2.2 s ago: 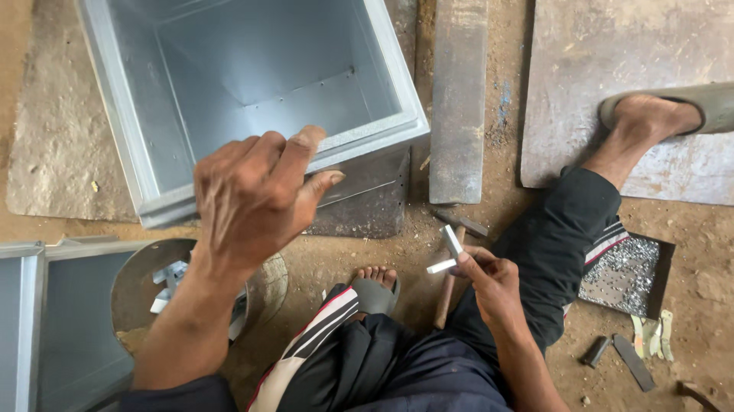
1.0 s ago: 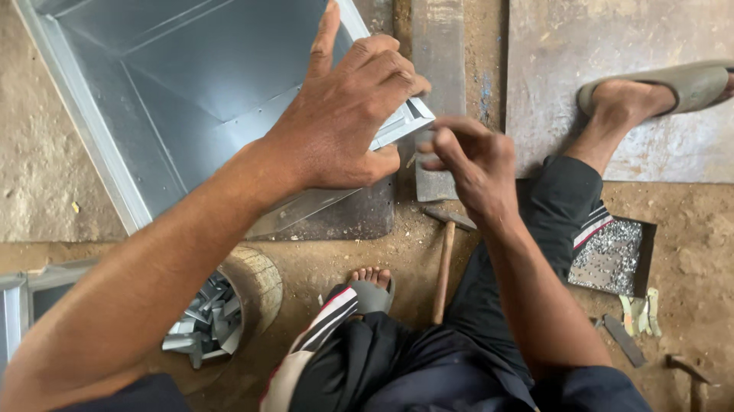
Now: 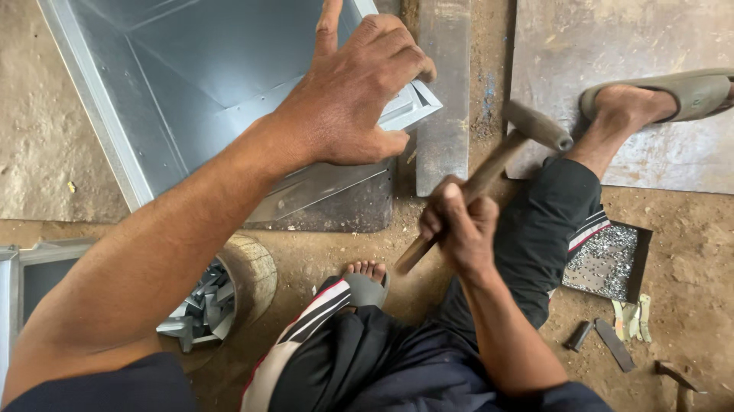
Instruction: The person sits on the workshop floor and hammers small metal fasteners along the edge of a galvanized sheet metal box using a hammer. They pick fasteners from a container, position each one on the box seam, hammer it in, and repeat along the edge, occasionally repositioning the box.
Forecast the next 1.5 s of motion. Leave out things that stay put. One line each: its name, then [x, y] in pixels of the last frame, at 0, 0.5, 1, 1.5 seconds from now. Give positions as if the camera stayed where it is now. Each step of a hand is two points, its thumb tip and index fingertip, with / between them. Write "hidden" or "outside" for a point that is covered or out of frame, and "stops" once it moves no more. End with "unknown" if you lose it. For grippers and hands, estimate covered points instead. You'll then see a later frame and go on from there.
wooden-handled hammer: [495, 164] [479, 171] [437, 168] [426, 150]
L-shaped metal corner piece: [422, 106] [420, 110] [419, 106] [411, 92]
left hand: [389, 136]/[421, 81] [388, 136]/[414, 88] [392, 125]/[413, 93] [389, 115]/[429, 62]
right hand: [461, 183]/[448, 205] [464, 190]/[432, 207] [434, 188]/[409, 205] [433, 178]/[407, 197]

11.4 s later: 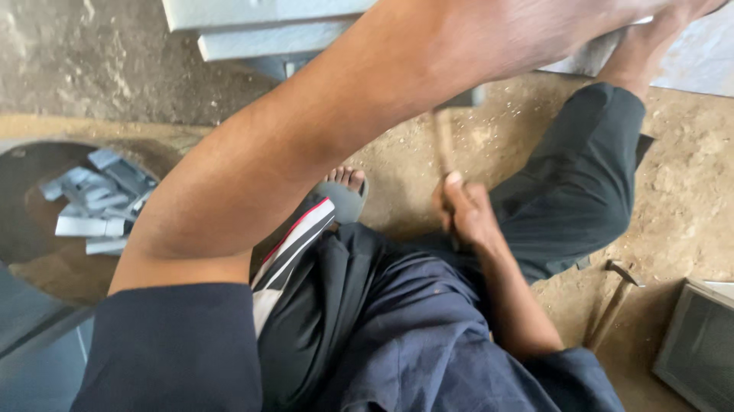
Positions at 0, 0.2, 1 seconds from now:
wooden-handled hammer: [444, 143] [433, 160] [475, 172]
right hand: [454, 173]/[444, 204] [432, 170]/[440, 179] [541, 51]/outside

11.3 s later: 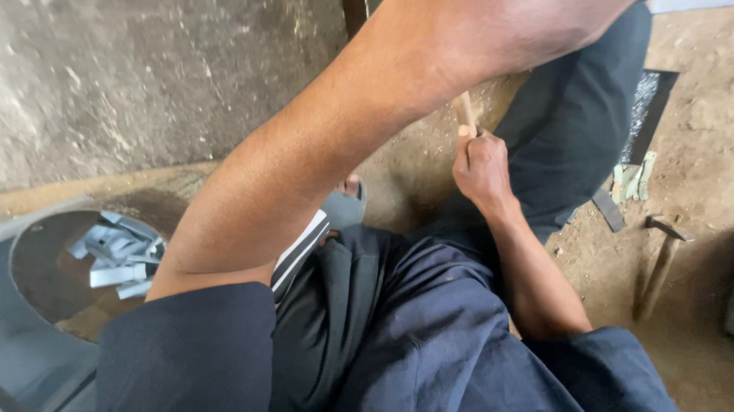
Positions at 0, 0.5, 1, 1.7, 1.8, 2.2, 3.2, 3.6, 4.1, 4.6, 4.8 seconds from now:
galvanized sheet metal box: hidden hidden outside outside outside outside [212, 43] stops
wooden-handled hammer: [466, 114] [444, 148] [439, 141] stops
L-shaped metal corner piece: hidden hidden hidden hidden hidden hidden hidden hidden [141, 244] [201, 224] [322, 151]
right hand: [469, 129]/[469, 151] [433, 147]/[449, 144] [469, 40]/[471, 34] outside [439, 47]/[430, 48] [457, 111]/[449, 114] [450, 121]/[447, 122] [450, 127]/[449, 128] [454, 139]/[454, 140] [367, 157]/[358, 141] [359, 172]/[366, 110]

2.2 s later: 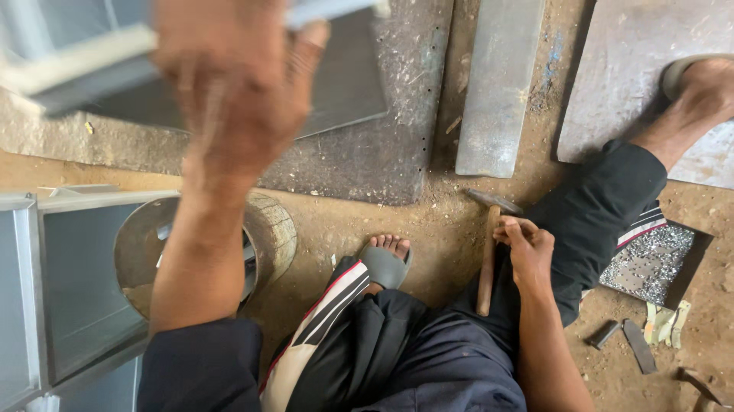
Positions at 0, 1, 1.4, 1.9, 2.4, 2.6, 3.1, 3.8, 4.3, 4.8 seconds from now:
galvanized sheet metal box: [195, 57] [335, 117] stops
L-shaped metal corner piece: hidden hidden hidden [216, 251] [306, 247] [423, 220] [472, 203] [481, 164] [477, 206] [467, 203]
left hand: [312, 30]/outside [198, 226]/[134, 219] [220, 267]/[218, 243] [221, 263]/[211, 248] [285, 246]/[292, 231] [390, 246]/[404, 232] [451, 225]/[467, 217] [449, 212]/[450, 177] [463, 259]/[486, 176] [475, 221]/[505, 181]
right hand: [510, 219]/[502, 220] [503, 226]/[499, 226] [500, 231]/[498, 232] [502, 242]/[502, 243] [437, 235]/[431, 220] [433, 244]/[458, 199] [479, 223]/[476, 197] [501, 175]/[497, 148] [528, 196]/[487, 184] [481, 203]/[459, 198]

